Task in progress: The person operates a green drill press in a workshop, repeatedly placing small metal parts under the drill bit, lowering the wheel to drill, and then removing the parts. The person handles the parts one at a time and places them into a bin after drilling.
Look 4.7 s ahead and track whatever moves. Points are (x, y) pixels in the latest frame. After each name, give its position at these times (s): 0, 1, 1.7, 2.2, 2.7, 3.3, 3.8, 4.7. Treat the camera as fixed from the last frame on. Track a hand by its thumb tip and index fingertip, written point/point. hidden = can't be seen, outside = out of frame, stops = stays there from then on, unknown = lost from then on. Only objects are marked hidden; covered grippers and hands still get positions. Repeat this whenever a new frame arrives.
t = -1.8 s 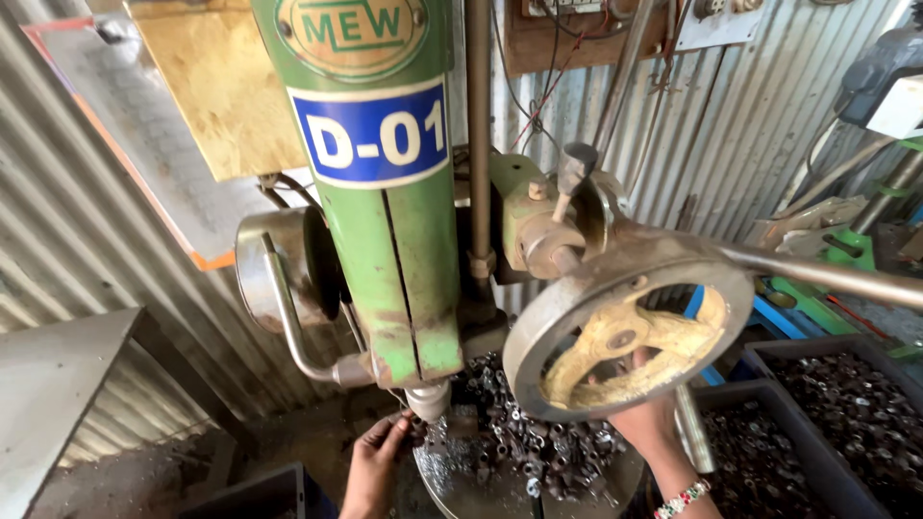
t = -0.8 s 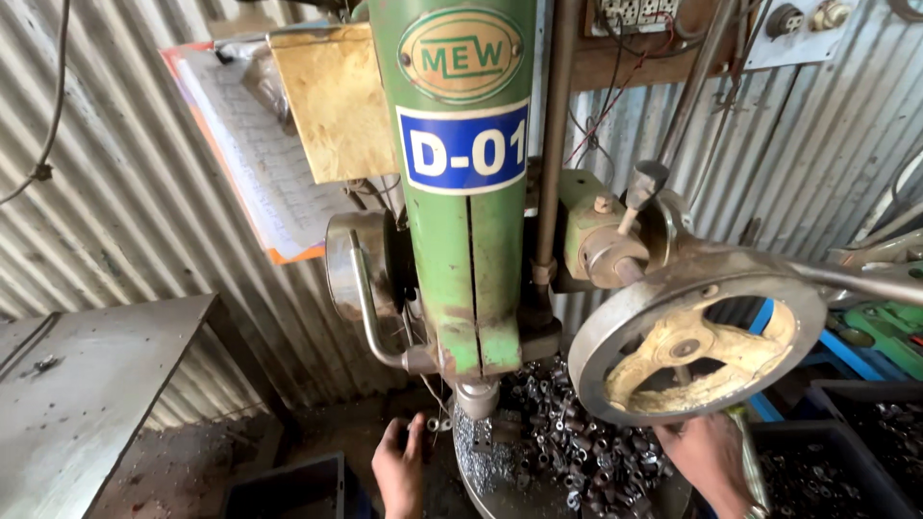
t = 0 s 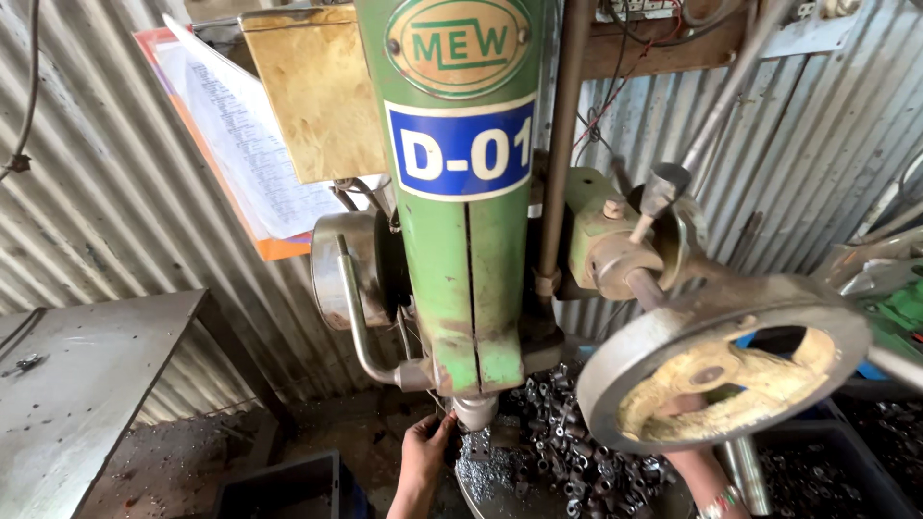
three-spoke drill feed lever: (692, 262) (713, 237) (709, 243) (716, 242) (703, 232) (690, 232) (694, 237) (689, 242)
small dark metal part: (453, 420) (454, 423) (339, 484) hidden hidden hidden hidden hidden
small dark metal part: hidden hidden hidden hidden (507, 450) (439, 426) (460, 412) (428, 411)
left hand: (455, 409)/(459, 425) (438, 418)/(450, 435) (328, 472)/(329, 500) (386, 480)/(379, 477) (529, 475)/(514, 463) (454, 412)/(441, 406) (453, 405)/(454, 400) (417, 409)/(426, 411)
right hand: (637, 399)/(673, 363) (661, 406)/(693, 365) (663, 404)/(696, 381) (671, 400)/(695, 377) (659, 407)/(680, 398) (656, 406)/(682, 392) (655, 403)/(690, 361) (629, 369)/(660, 356)

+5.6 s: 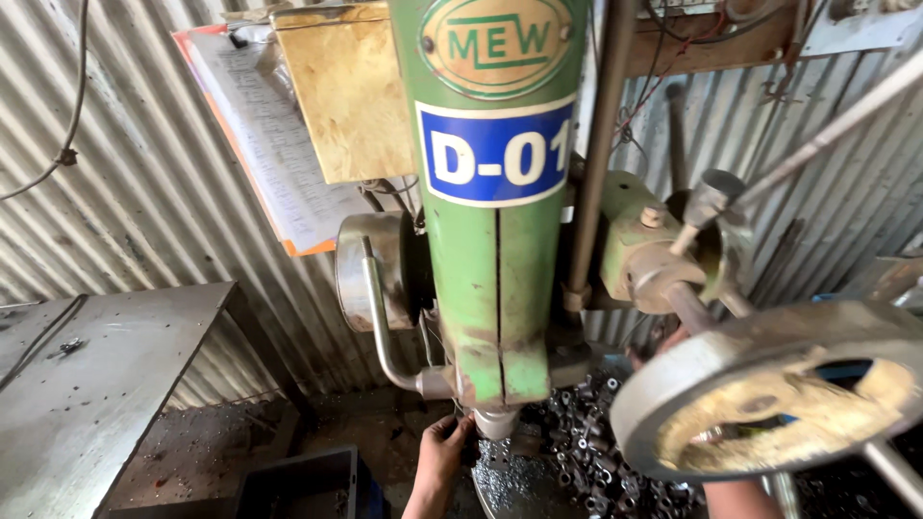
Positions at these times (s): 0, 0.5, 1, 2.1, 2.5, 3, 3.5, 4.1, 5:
three-spoke drill feed lever: (721, 267) (719, 263) (705, 249) (715, 252) (713, 254) (719, 271) (719, 266) (712, 252) (716, 275)
small dark metal part: (467, 424) (466, 429) (374, 476) hidden hidden hidden hidden hidden hidden
small dark metal part: hidden hidden hidden (523, 472) (457, 441) (462, 418) stops
left hand: (473, 411)/(479, 425) (456, 418)/(464, 428) (391, 474)/(380, 479) (538, 483)/(525, 466) (464, 452)/(455, 431) (466, 424)/(467, 407) (471, 424)/(473, 420) (449, 411)/(459, 430) (473, 407)/(483, 420)
right hand: (644, 355)/(680, 323) (661, 390)/(700, 364) (682, 438)/(723, 421) (683, 441)/(719, 421) (678, 438)/(709, 427) (659, 406)/(696, 380) (642, 329)/(674, 304) (677, 446)/(721, 431) (628, 313)/(665, 278)

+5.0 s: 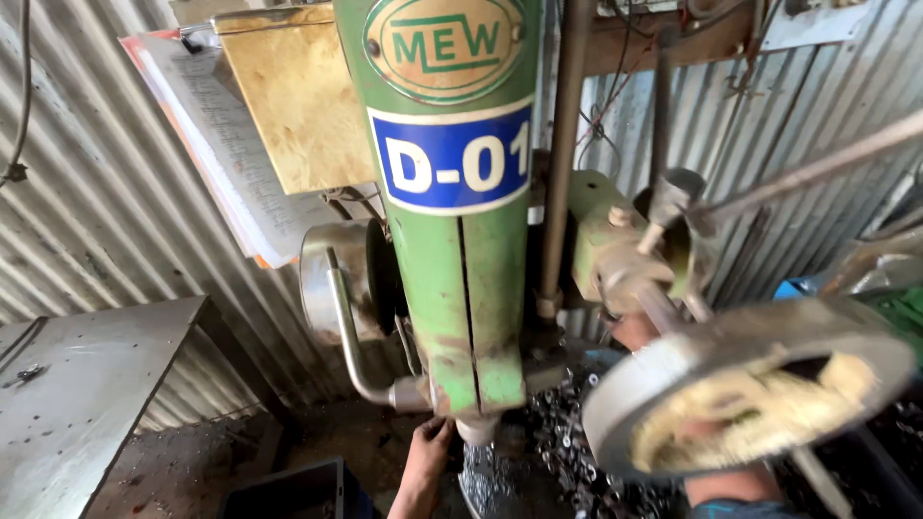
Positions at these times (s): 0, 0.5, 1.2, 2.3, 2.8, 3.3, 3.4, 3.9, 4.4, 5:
three-spoke drill feed lever: (689, 267) (684, 236) (679, 241) (690, 243) (702, 247) (708, 246) (709, 246) (710, 244) (704, 249) (702, 256)
small dark metal part: (451, 425) (313, 516) hidden hidden hidden hidden hidden hidden hidden hidden
small dark metal part: hidden hidden (530, 441) (452, 431) (450, 433) (451, 434) (456, 432) (446, 429) (429, 432) (455, 425)
left hand: (457, 410)/(468, 423) (301, 494)/(288, 511) (528, 462)/(531, 442) (450, 431)/(451, 424) (449, 444)/(446, 431) (450, 438)/(452, 428) (452, 431)/(455, 422) (458, 435)/(453, 419) (430, 427)/(432, 444) (459, 409)/(465, 420)
right hand: (607, 308)/(641, 272) (678, 437)/(712, 415) (671, 431)/(699, 417) (671, 432)/(709, 411) (675, 441)/(700, 430) (676, 440)/(699, 425) (675, 434)/(698, 413) (610, 316)/(634, 289) (660, 421)/(691, 400) (632, 404)/(663, 377)

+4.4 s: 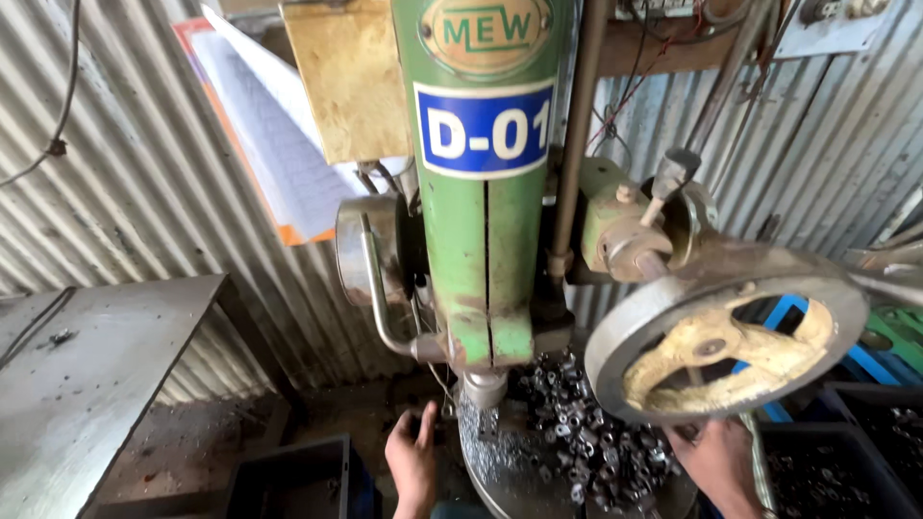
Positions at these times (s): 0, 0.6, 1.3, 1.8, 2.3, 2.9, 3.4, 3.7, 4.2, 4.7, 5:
three-spoke drill feed lever: (710, 248) (707, 255) (704, 249) (714, 228) (717, 233) (716, 232) (695, 228) (693, 231) (697, 234) (708, 261) (704, 250)
small dark metal part: (436, 411) (460, 406) (459, 406) (463, 410) (412, 439) outside hidden hidden hidden hidden hidden
small dark metal part: hidden hidden hidden hidden hidden hidden (504, 442) (451, 431) (453, 416) stops
left hand: (436, 406)/(438, 423) (465, 391)/(470, 402) (458, 391)/(463, 401) (445, 388)/(451, 399) (390, 429)/(393, 433) (344, 502)/(324, 511) (520, 478)/(518, 445) (460, 443)/(449, 427) (459, 425)/(453, 409) (459, 410)/(464, 410) (460, 406)/(463, 406)
right hand: (658, 412)/(690, 394) (633, 394)/(663, 371) (637, 370)/(659, 353) (698, 428)/(733, 434) (693, 425)/(714, 405) (688, 418)/(716, 430) (677, 417)/(707, 407) (674, 416)/(704, 412) (679, 425)/(708, 429) (622, 333)/(645, 305) (614, 306)/(641, 274)

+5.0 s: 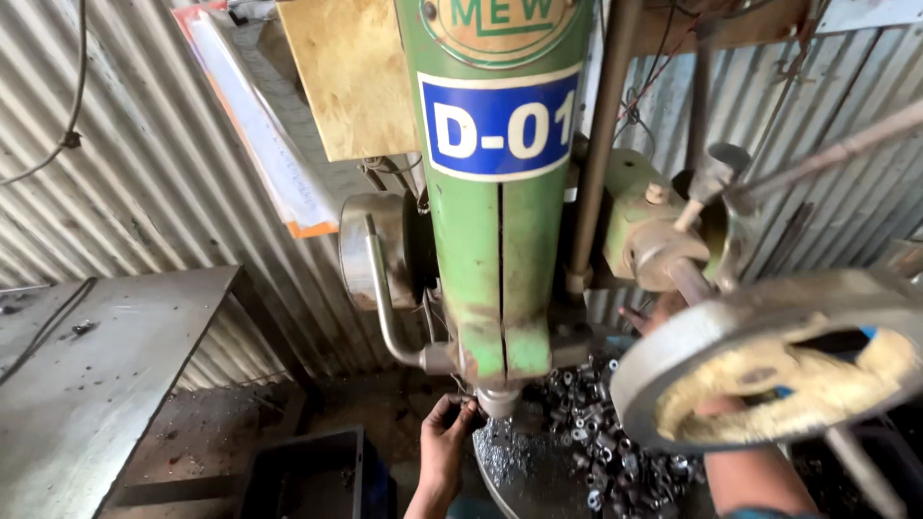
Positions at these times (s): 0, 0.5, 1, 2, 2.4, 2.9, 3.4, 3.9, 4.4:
three-spoke drill feed lever: (733, 245) (723, 229) (731, 247) (743, 232) (742, 232) (732, 227) (733, 228) (739, 235) (740, 241)
small dark metal part: (464, 407) (470, 405) (475, 403) (362, 485) hidden hidden hidden hidden hidden
small dark metal part: hidden hidden hidden hidden hidden (553, 446) (495, 454) (470, 406) (468, 401)
left hand: (473, 404)/(476, 404) (453, 390)/(449, 410) (472, 391)/(481, 401) (368, 469)/(355, 486) (346, 462)/(331, 472) (571, 470)/(565, 452) (499, 448)/(493, 441) (472, 415)/(470, 405) (474, 402)/(473, 394)
right hand: (634, 303)/(663, 270) (681, 419)/(727, 394) (666, 401)/(693, 375) (685, 409)/(711, 389) (683, 407)/(716, 358) (679, 397)/(701, 367) (680, 391)/(701, 365) (682, 399)/(714, 354) (680, 396)/(714, 359)

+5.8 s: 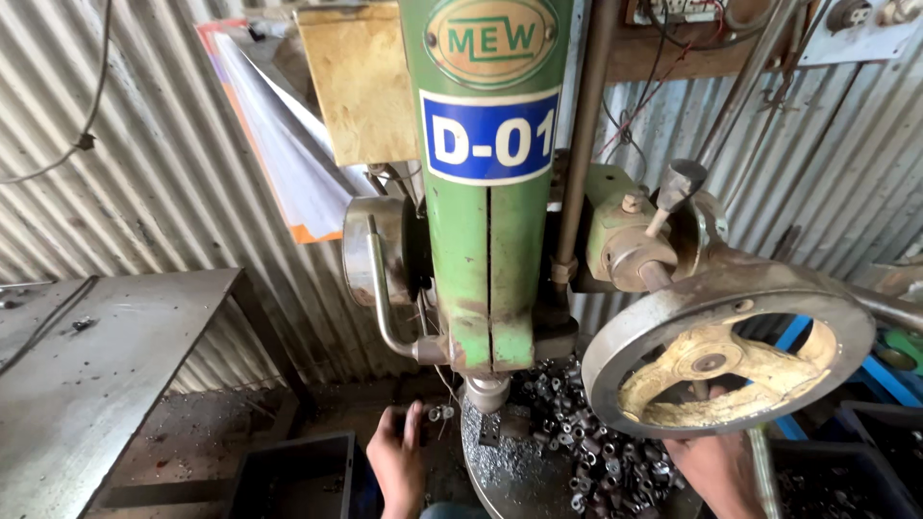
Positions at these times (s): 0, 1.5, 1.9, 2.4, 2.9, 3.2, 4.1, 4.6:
three-spoke drill feed lever: (718, 257) (732, 242) (724, 254) (732, 262) (732, 262) (726, 261) (717, 242) (716, 254)
small dark metal part: (437, 414) (469, 405) (464, 418) (449, 393) (304, 493) hidden hidden hidden
small dark metal part: hidden hidden hidden hidden hidden hidden (553, 448) (466, 469)
left hand: (428, 409)/(425, 420) (458, 387)/(470, 394) (450, 403)/(461, 415) (431, 383)/(439, 392) (312, 477)/(291, 501) (447, 471)/(445, 463) (579, 471)/(557, 458) (464, 470)/(463, 453)
right hand: (660, 427)/(697, 397) (674, 417)/(709, 381) (676, 434)/(700, 412) (680, 427)/(715, 392) (665, 422)/(713, 379) (661, 419)/(716, 387) (665, 419)/(697, 373) (666, 419)/(700, 385)

